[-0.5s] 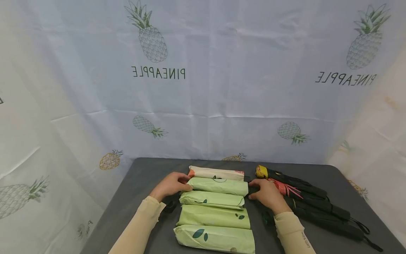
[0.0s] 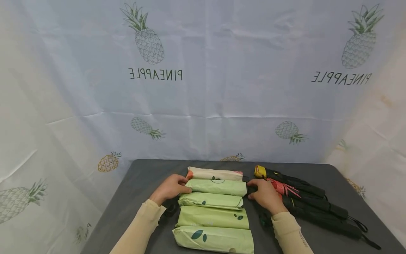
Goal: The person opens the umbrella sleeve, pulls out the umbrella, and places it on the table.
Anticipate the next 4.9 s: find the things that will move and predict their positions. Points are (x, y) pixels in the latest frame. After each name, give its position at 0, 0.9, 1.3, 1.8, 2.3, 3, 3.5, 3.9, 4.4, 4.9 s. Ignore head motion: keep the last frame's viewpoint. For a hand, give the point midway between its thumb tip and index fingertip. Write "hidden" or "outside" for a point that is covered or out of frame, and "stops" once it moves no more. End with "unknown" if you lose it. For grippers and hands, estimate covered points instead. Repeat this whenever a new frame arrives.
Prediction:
light green umbrella sleeve: (216, 187) (213, 174) stops
black umbrella with green tip: (251, 189) (254, 176) (253, 174) (253, 175) (253, 175) (254, 174) (256, 174) (260, 174) stops
left hand: (190, 188) (184, 177) (187, 173) (186, 177) (187, 171) stops
right hand: (249, 193) (251, 177) (249, 173) (248, 174) (249, 174) (252, 172) (256, 169) (259, 169) (263, 168) (266, 168)

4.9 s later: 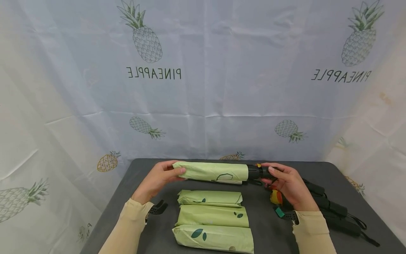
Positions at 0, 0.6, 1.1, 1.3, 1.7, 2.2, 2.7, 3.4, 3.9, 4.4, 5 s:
light green umbrella sleeve: (211, 171) (210, 172) (209, 172) (209, 172) (209, 172) (207, 171) (206, 170) (203, 170) (203, 173) (207, 179) (212, 186)
black umbrella with green tip: (261, 172) (263, 173) (262, 173) (262, 173) (265, 173) (265, 173) (266, 174) (266, 174) (271, 182) (295, 202) (305, 219)
left hand: (185, 169) (183, 170) (182, 170) (182, 170) (182, 170) (181, 170) (178, 170) (176, 170) (175, 169) (183, 174) (190, 184)
right hand: (266, 167) (270, 167) (271, 167) (272, 167) (275, 167) (278, 167) (280, 167) (285, 167) (302, 174) (336, 196) (337, 219)

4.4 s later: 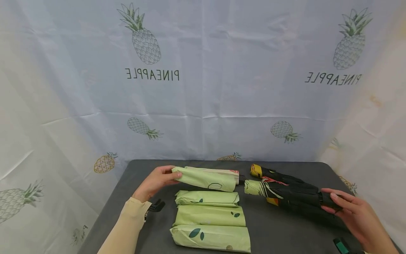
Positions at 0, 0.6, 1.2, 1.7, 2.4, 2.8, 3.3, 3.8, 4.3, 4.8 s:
light green umbrella sleeve: (205, 179) (210, 186) stops
black umbrella with green tip: (289, 194) (298, 213) (283, 212) (269, 211) stops
cream umbrella sleeve with fruit print: (219, 171) (219, 171) (219, 171) (219, 171) (208, 171) (203, 160) (197, 170) (203, 176) (202, 173) (201, 174)
black umbrella with green tip: (242, 179) (242, 179) (242, 179) (242, 179) (240, 176) (241, 166) (244, 173) (250, 178) stops
left hand: (181, 174) (188, 184) (186, 182) (180, 173) (188, 176) (186, 164) (181, 175) stops
right hand: (329, 194) (331, 217) unknown

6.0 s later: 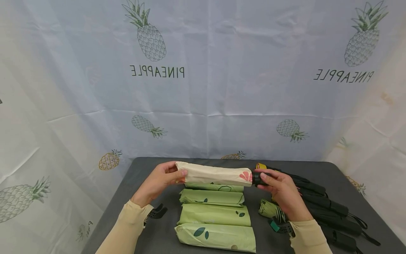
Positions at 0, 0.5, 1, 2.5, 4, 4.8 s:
cream umbrella sleeve with fruit print: (214, 174) (213, 173) (211, 173) (208, 171) (208, 170) (204, 168)
left hand: (186, 172) (184, 172) (183, 171) (179, 169) (178, 169) (174, 167)
right hand: (259, 173) (261, 172) (264, 171) (272, 169) (279, 168) (282, 168)

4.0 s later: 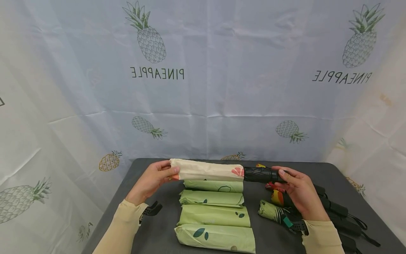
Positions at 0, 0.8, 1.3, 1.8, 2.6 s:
black umbrella with green tip: (263, 175) (262, 174) (263, 173) (264, 173) (282, 179)
left hand: (178, 170) (174, 167) (173, 167) (173, 167) (182, 163)
right hand: (278, 169) (281, 169) (284, 169) (287, 168) (317, 179)

